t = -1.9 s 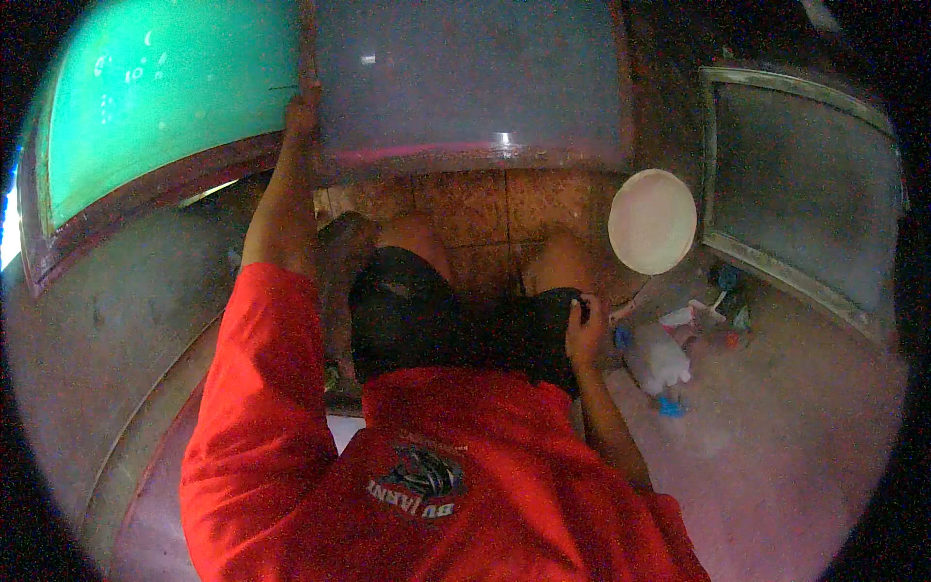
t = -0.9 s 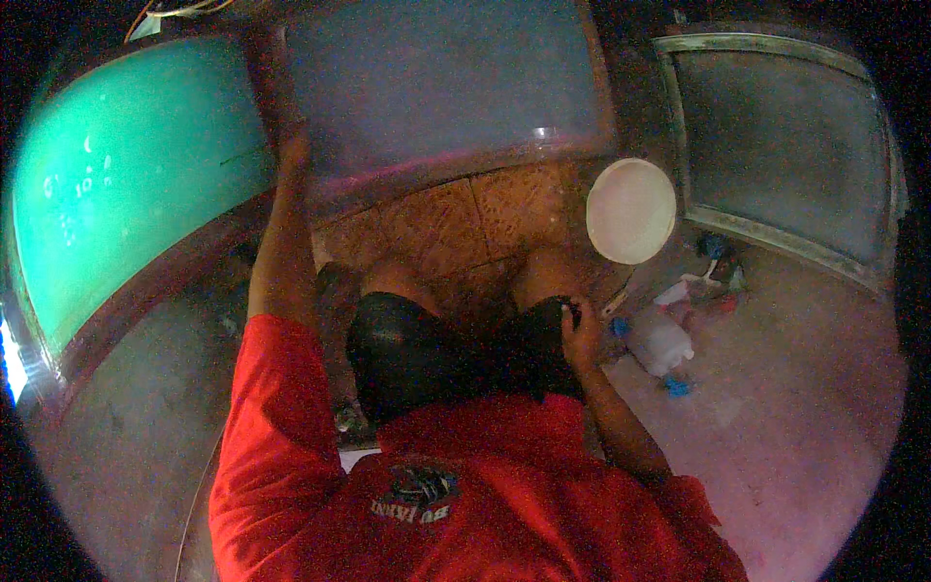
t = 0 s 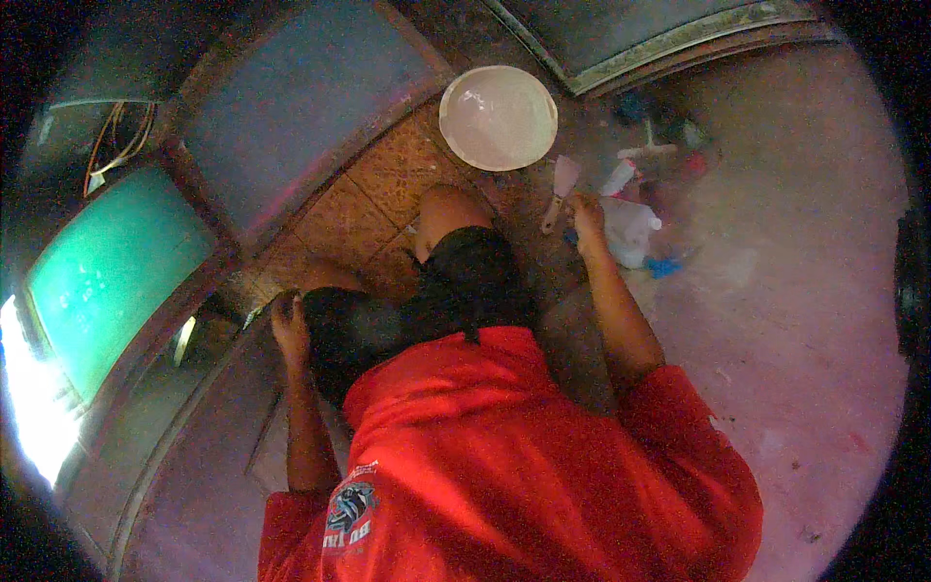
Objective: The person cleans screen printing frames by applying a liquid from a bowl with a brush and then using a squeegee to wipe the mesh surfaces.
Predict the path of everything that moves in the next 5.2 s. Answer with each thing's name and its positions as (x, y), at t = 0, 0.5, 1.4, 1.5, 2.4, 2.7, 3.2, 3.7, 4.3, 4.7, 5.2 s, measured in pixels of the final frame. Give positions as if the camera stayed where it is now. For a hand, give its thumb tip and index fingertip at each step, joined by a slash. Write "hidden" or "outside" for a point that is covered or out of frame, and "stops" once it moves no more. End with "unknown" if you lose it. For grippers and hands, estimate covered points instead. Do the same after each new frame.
white T-shaped squeegee: (649, 143) (649, 143) (651, 152) (653, 150) (676, 156) (611, 146) (583, 112) (604, 136) (521, 159) (457, 144) (470, 141)
left hand: (297, 298)/(291, 292) (441, 242)/(433, 225) (475, 266)/(456, 237) (476, 265)/(459, 235) (496, 255)/(478, 220) (535, 195)/(516, 147) (539, 183)/(542, 169) (564, 191)/(560, 175) (509, 106)/(510, 118) (349, 112)/(351, 115) (311, 362)/(299, 359)
right hand: (570, 196)/(565, 198) (621, 154)/(618, 158) (637, 152)/(645, 156) (643, 153)/(652, 157) (678, 160)/(679, 154) (602, 162)/(600, 159) (569, 155)/(557, 150) (543, 218)/(556, 201) (537, 226)/(542, 204) (543, 195)/(539, 177) (528, 207)/(538, 184)

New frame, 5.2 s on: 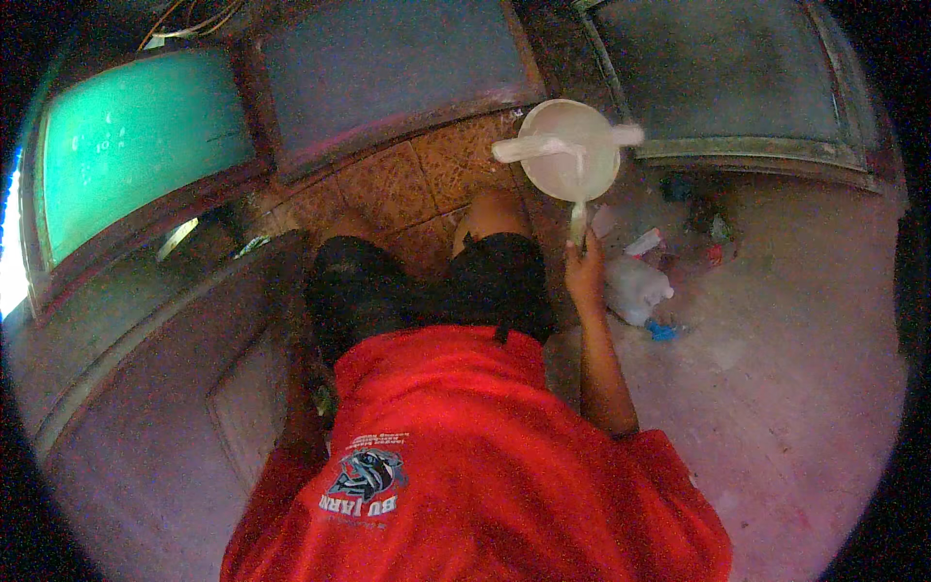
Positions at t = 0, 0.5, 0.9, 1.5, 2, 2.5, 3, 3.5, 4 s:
white plastic bowl: (567, 150) (567, 150) (576, 145) (578, 142) (542, 98) (439, 68) (351, 85) (332, 92) (329, 96)
white T-shaped squeegee: (580, 175) (659, 223) (660, 257) (664, 251) (655, 250) (645, 212) (618, 196) (606, 201) (606, 199)
left hand: (301, 310)/(289, 303) (498, 165)/(486, 148) (527, 152)/(517, 142) (532, 156)/(525, 148) (491, 133)/(486, 127) (404, 125)/(395, 122) (339, 141)/(325, 136) (331, 143)/(316, 145) (334, 148)/(317, 149)
right hand: (570, 241)/(584, 225) (607, 263)/(620, 253) (609, 296)/(614, 288) (614, 296)/(621, 284) (607, 302)/(620, 292) (614, 273)/(621, 261) (612, 269)/(617, 252) (610, 278)/(614, 263) (615, 278)/(621, 258)

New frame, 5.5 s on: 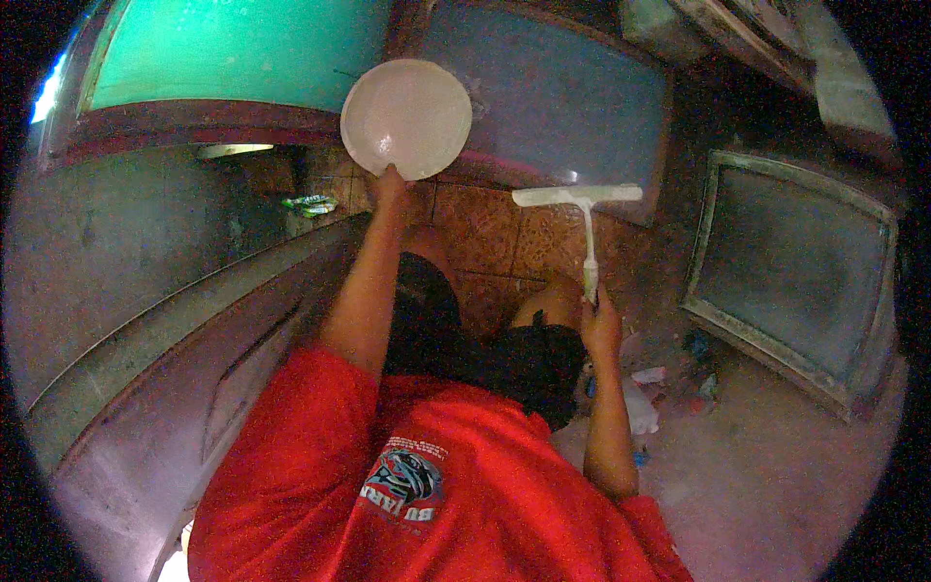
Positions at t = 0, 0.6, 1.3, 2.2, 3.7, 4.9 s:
white plastic bowl: (406, 119) (394, 136) (394, 132) (352, 145) (385, 180) (372, 138)
white T-shaped squeegee: (589, 226) (569, 200) (541, 200) (443, 129) (489, 50) (549, 95)
left hand: (394, 164)/(376, 158) (380, 185)/(368, 178) (378, 179)/(368, 179) (343, 204)/(334, 204) (368, 237)/(358, 231) (354, 201)/(342, 193)
right hand: (587, 302)/(598, 288) (570, 277)/(580, 261) (548, 269)/(554, 256) (449, 192)/(448, 194) (543, 58)/(536, 56) (510, 124)/(525, 130)

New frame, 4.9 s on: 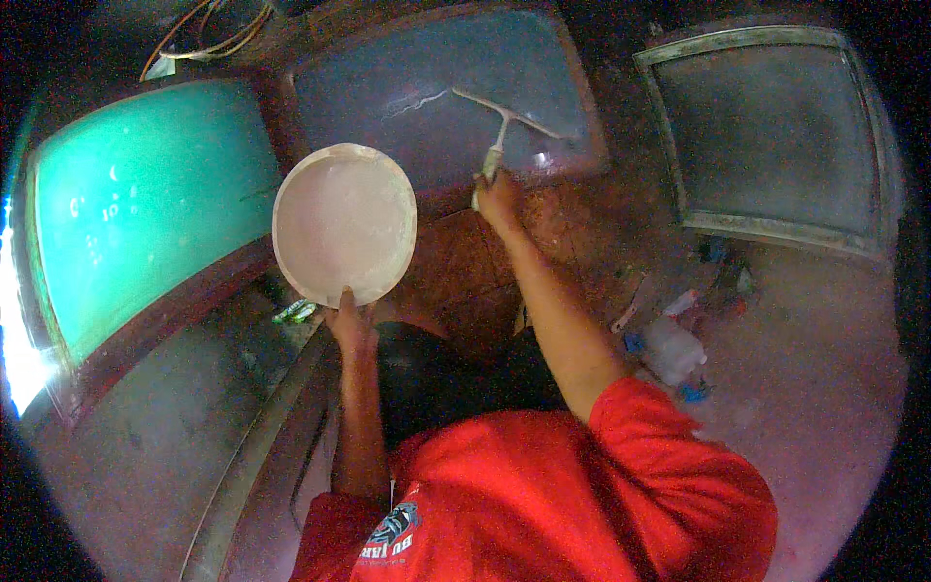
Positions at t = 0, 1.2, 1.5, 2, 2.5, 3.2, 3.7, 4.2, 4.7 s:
white plastic bowl: (345, 226) (364, 167) (383, 159) (357, 166) (331, 189) (342, 237) (334, 237) (336, 235) (341, 239)
white T-shaped squeegee: (502, 132) (570, 164) (578, 174) (525, 173) (493, 155) (413, 102) (487, 69) (515, 42) (519, 97)
left hand: (348, 293)/(333, 286) (360, 216)/(332, 212) (367, 207)/(347, 200) (348, 218)/(340, 209) (332, 255)/(324, 250) (346, 302)/(333, 295) (343, 298)/(335, 294) (340, 295)/(335, 292) (352, 303)/(332, 296)
right hand: (472, 174)/(488, 173) (566, 218)/(571, 211) (565, 227)/(567, 225) (552, 232)/(555, 212) (536, 202)/(534, 187) (471, 110)/(461, 101) (540, 89)/(535, 82) (535, 72)/(537, 65) (551, 142)/(556, 140)

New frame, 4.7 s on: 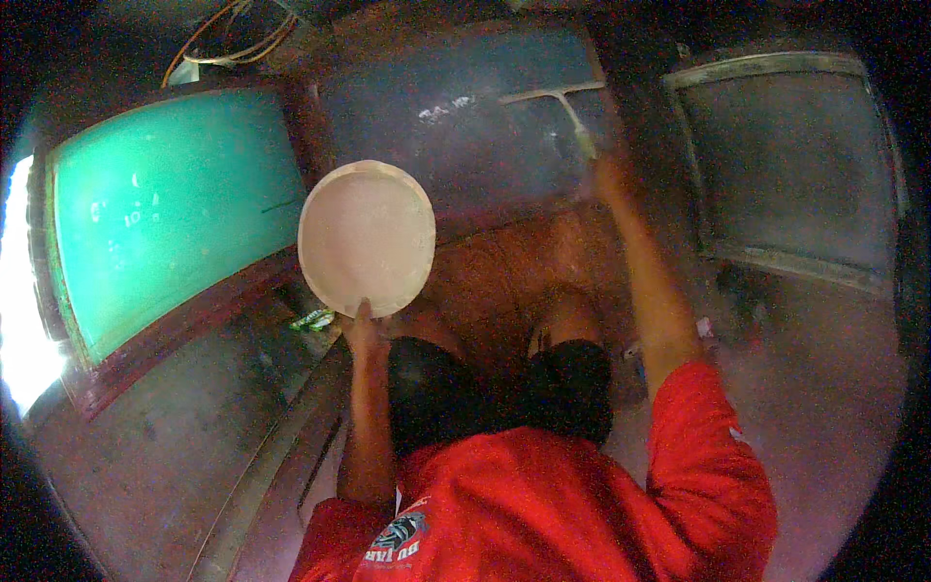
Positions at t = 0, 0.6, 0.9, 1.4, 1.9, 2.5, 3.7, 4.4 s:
white plastic bowl: (367, 240) (353, 243) (359, 252) (371, 265) (406, 282) (415, 294) (400, 267) (398, 273)
white T-shaped squeegee: (569, 109) (634, 163) (607, 165) (510, 177) (507, 158) (464, 106) (581, 113) (606, 129)
left hand: (371, 305)/(352, 294) (354, 306)/(344, 296) (362, 320)/(350, 304) (374, 331)/(367, 316) (387, 344)/(381, 333) (390, 354)/(384, 340) (381, 327)/(374, 315) (379, 335)/(369, 320)
right hand: (596, 163)/(602, 160) (678, 194)/(677, 193) (665, 185)/(669, 183) (592, 184)/(594, 178) (563, 194)/(557, 175) (526, 136)/(521, 126) (609, 160)/(615, 153) (617, 171)/(622, 165)

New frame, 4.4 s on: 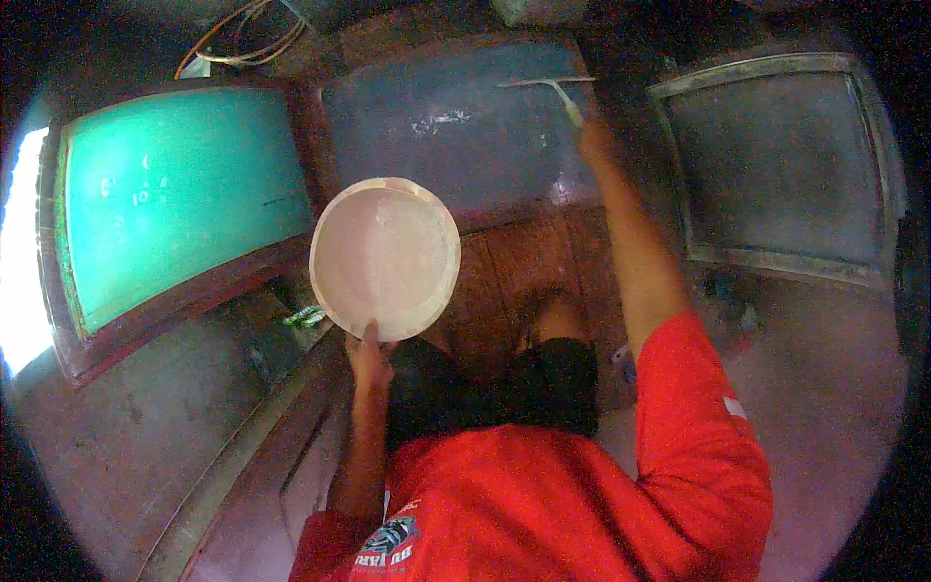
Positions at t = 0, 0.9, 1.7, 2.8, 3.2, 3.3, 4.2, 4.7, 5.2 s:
white plastic bowl: (384, 259) (380, 251) (398, 267) (388, 271) (389, 269) (396, 272) (488, 263) (491, 260) (489, 255)
white T-shaped squeegee: (561, 93) (572, 168) (466, 152) (480, 147) (521, 143) (531, 143) (418, 157) (392, 146) (395, 157)
left hand: (373, 323)/(362, 313) (370, 314)/(361, 303) (381, 333)/(374, 324) (383, 338)/(373, 334) (381, 333)/(372, 327) (388, 336)/(379, 332) (459, 319)/(453, 310) (462, 316)/(457, 307) (464, 311)/(458, 300)
right hand: (581, 130)/(585, 124) (597, 215)/(598, 212) (516, 152)/(513, 146) (516, 195)/(518, 201) (576, 161)/(575, 170) (587, 150)/(584, 156) (475, 128)/(469, 126) (446, 122)/(438, 120) (452, 134)/(445, 132)

